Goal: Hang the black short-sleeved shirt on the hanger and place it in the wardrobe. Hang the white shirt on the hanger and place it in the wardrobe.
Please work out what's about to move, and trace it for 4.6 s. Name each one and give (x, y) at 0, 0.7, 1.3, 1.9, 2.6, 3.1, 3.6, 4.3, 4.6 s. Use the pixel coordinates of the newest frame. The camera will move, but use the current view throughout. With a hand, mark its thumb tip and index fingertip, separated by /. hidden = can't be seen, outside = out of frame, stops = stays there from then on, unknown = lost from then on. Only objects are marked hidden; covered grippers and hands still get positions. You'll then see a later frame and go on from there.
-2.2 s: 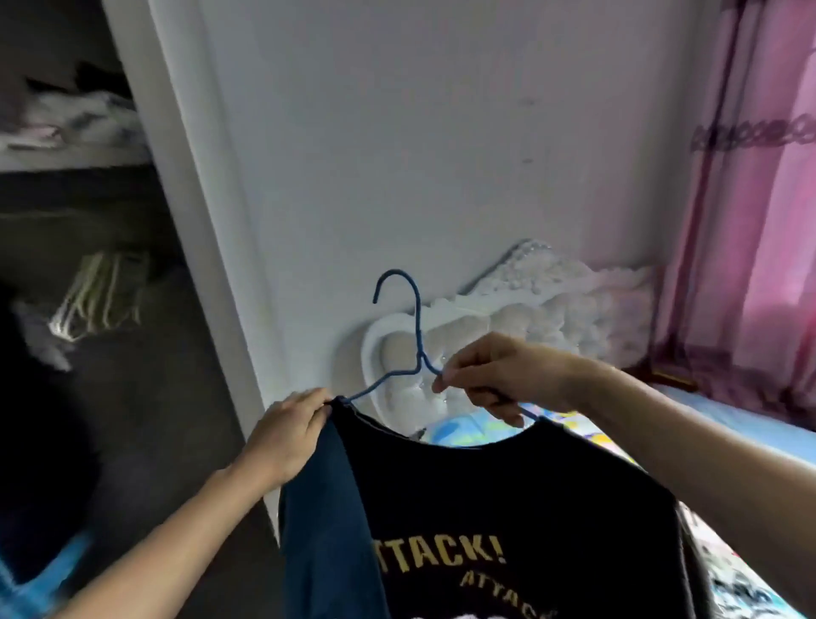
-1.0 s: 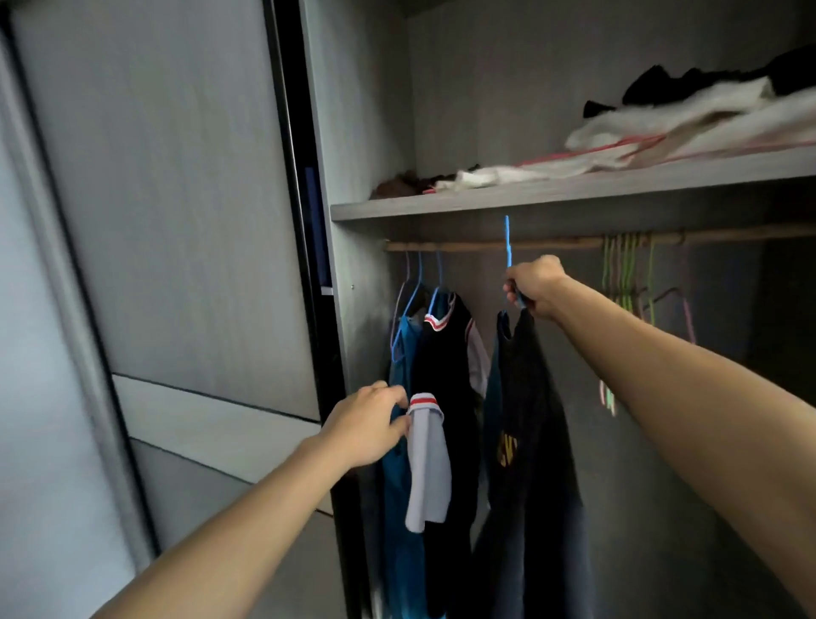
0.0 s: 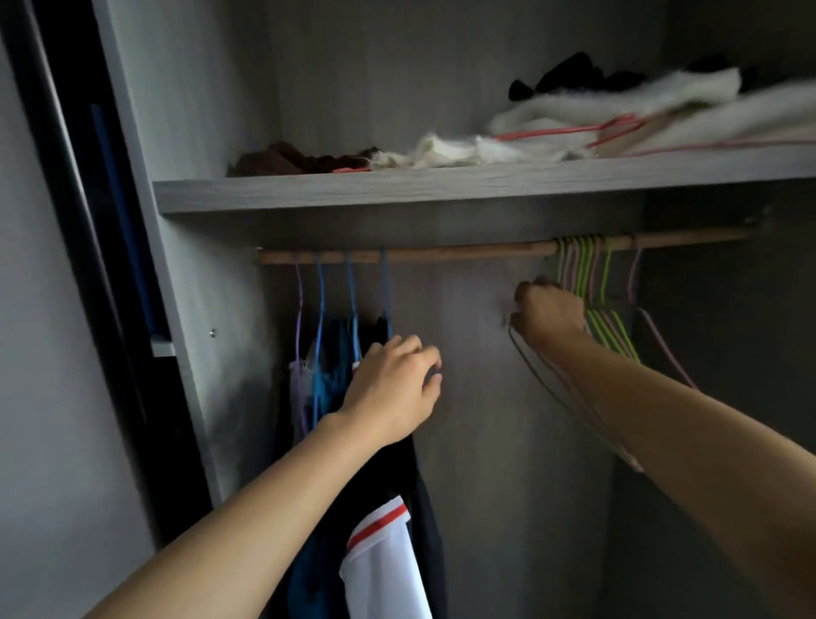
green hanger: hidden (546, 325) outside hidden hidden hidden hidden hidden hidden
left hand: (442, 366)/(438, 363) (456, 426)/(449, 416) outside unknown
right hand: (518, 314)/(526, 300) (571, 300)/(572, 297) outside unknown

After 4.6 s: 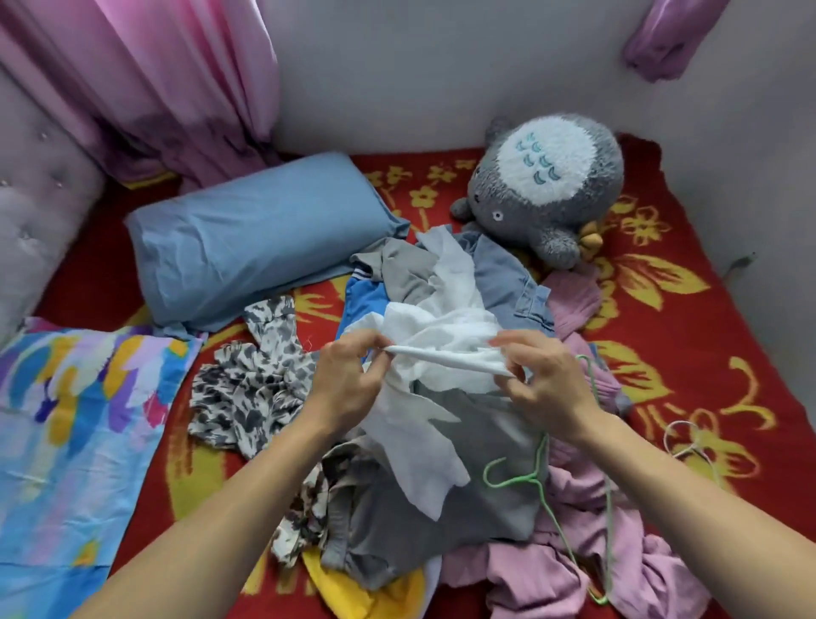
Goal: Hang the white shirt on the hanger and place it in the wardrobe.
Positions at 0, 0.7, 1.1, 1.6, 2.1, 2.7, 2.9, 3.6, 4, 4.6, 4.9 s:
white shirt: (427, 370) (345, 372) (346, 521) (404, 558) (422, 512) (375, 566) (380, 596) (301, 514) (391, 583) (389, 562) (440, 576)
left hand: (388, 351)/(396, 353) (16, 494)/outside unknown
right hand: (496, 380)/(519, 378) (671, 238)/(631, 248) unknown

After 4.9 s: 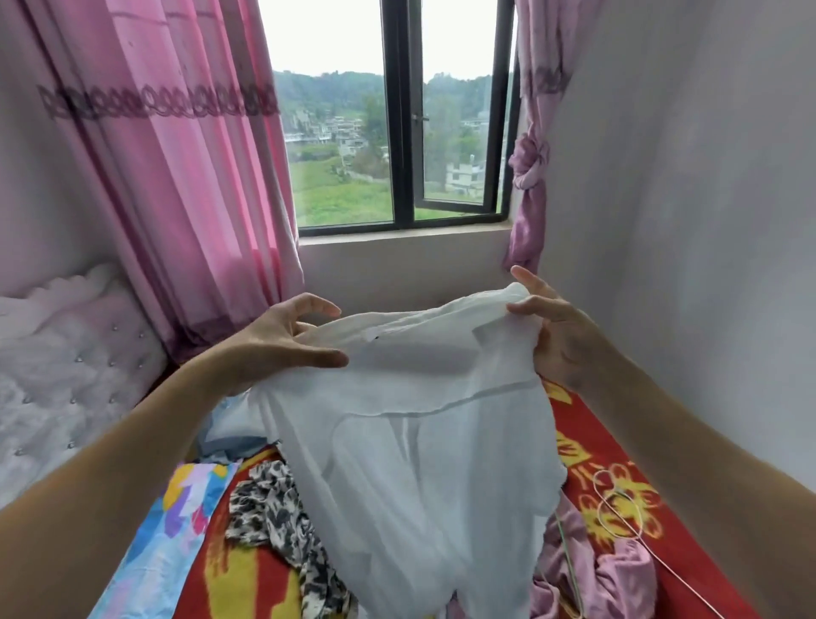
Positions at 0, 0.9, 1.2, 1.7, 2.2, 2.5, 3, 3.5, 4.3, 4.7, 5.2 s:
green hanger: (567, 562) (567, 562) (567, 562) (530, 480) (459, 461) (466, 493) (474, 468) (500, 430) (432, 423) (401, 360) (371, 368)
white shirt: (427, 453) (446, 487) (458, 518) (463, 511) (458, 504) (446, 507) (448, 506) (451, 500) (431, 487) (410, 463) (384, 460)
left hand: (348, 363)/(345, 326) (367, 424)/(366, 409) (384, 476)/(386, 482) (387, 482)/(386, 498) (390, 490)/(390, 506) (376, 482)/(381, 493) (368, 448)/(371, 458) (359, 414)/(362, 420) (379, 398)/(379, 396) (377, 345)/(372, 353) (349, 342)/(331, 357)
right hand: (507, 308)/(503, 271) (509, 421)/(520, 414) (507, 525)/(511, 521) (499, 456)/(499, 460) (437, 426)/(436, 431) (467, 500)/(455, 484) (451, 453)/(454, 455) (488, 378)/(490, 396) (428, 375)/(454, 397) (433, 405)/(445, 408) (445, 399)/(443, 406)

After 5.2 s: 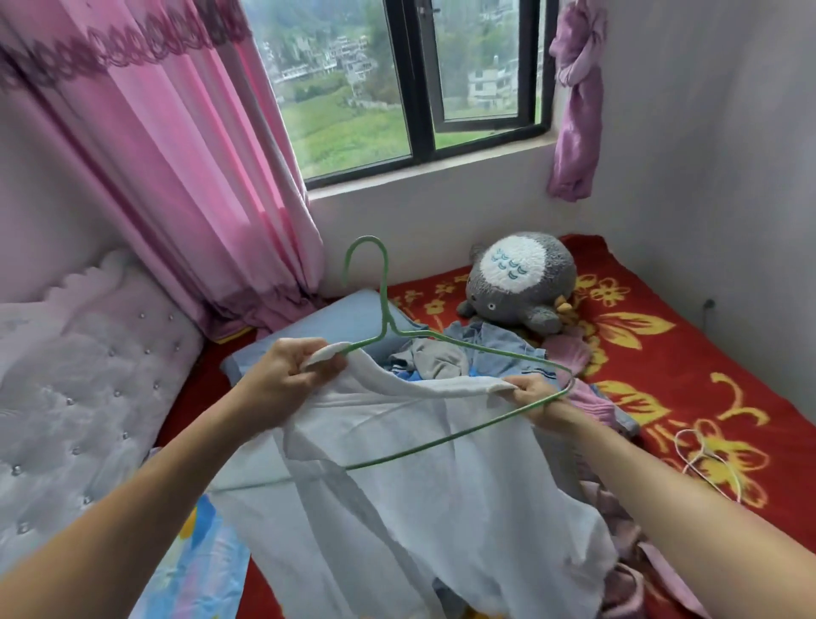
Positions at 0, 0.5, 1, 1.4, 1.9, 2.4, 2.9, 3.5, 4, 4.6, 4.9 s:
green hanger: (393, 373) (402, 379) (408, 339) (381, 340) (369, 332) (342, 360) (208, 399) hidden hidden hidden hidden
white shirt: (421, 498) (429, 466) (419, 451) (421, 433) (444, 435) (394, 459) (366, 498) outside hidden hidden hidden
left hand: (351, 359)/(333, 375) (356, 358)/(330, 374) (361, 312)/(345, 338) (313, 249)/(306, 314) (340, 327)/(320, 365) (291, 336)/(299, 359) (88, 471)/(110, 483) unknown
right hand: (493, 391)/(491, 402) (543, 309)/(542, 321) (500, 316)/(504, 281) (427, 315)/(458, 333) (397, 301)/(417, 276) (424, 313)/(429, 298) (322, 341)/(337, 355) unknown

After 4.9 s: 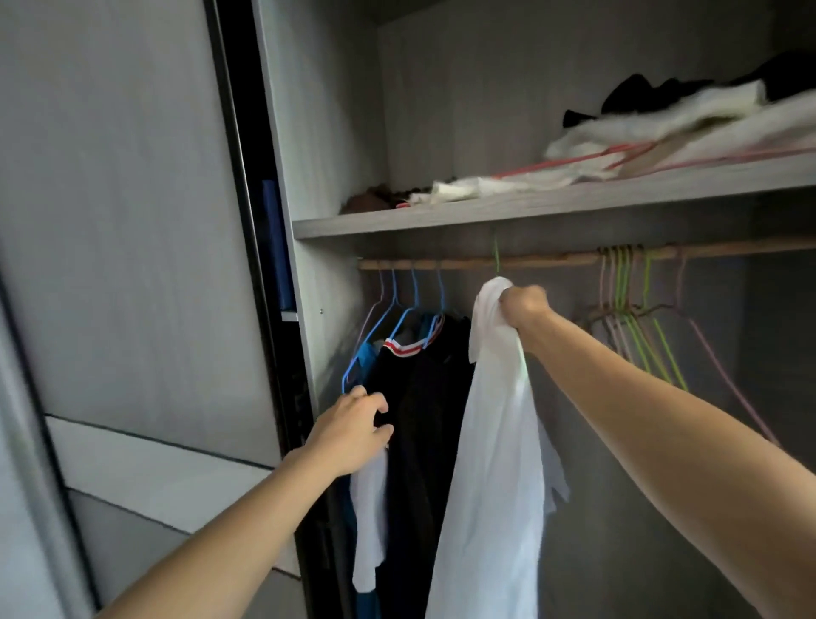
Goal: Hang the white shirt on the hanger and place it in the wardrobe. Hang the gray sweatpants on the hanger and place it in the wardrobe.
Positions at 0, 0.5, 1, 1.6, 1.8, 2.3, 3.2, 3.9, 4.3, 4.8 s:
green hanger: (500, 287) (450, 302) (452, 300) (452, 300) (452, 300) (452, 300) hidden hidden hidden hidden
white shirt: (495, 466) (461, 435) (432, 424) (432, 424) (432, 424) (432, 424) hidden hidden hidden hidden
pink hanger: hidden hidden (587, 326) (568, 330) (556, 306) (628, 552) hidden hidden hidden hidden
left hand: (393, 418)/(388, 402) (386, 358)/(388, 348) (499, 381)/(497, 376) (490, 377)/(485, 369) (475, 375)/(473, 367) (542, 534)/(535, 523) unknown
right hand: (502, 302)/(505, 295) (443, 331)/(441, 332) (608, 353)/(610, 325) (602, 329)/(612, 319) (576, 303)/(588, 302) (684, 575)/(692, 577) unknown

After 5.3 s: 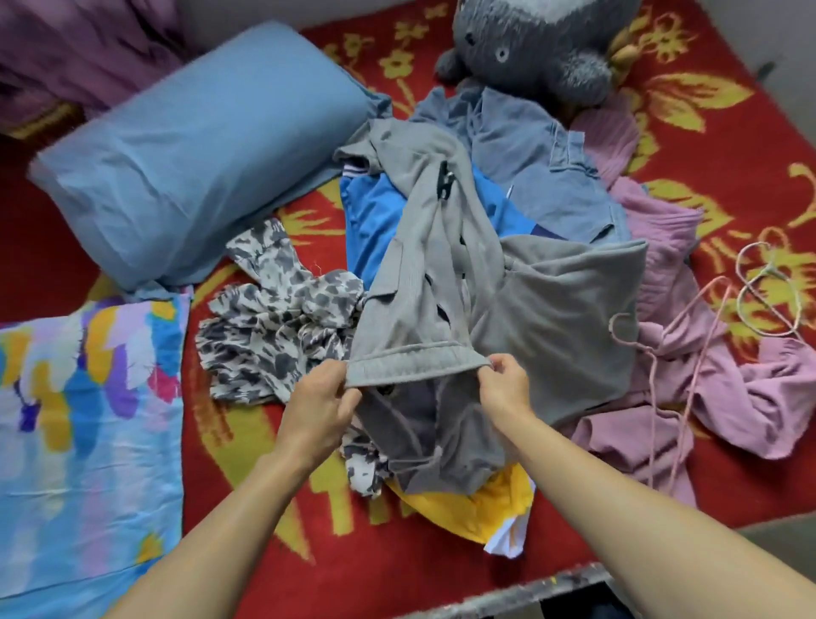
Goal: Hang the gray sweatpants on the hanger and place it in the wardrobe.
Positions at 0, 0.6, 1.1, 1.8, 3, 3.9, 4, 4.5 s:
pink hanger: (676, 370) (676, 370) (676, 370) (676, 370) (676, 370) (676, 370) (675, 362) (698, 287)
gray sweatpants: (478, 325) (529, 433) outside hidden (669, 518) (512, 471) (515, 462) (528, 469)
left hand: (352, 388)/(347, 394) (493, 514)/(431, 528) unknown
right hand: (483, 367)/(479, 366) (661, 553)/(680, 547) unknown

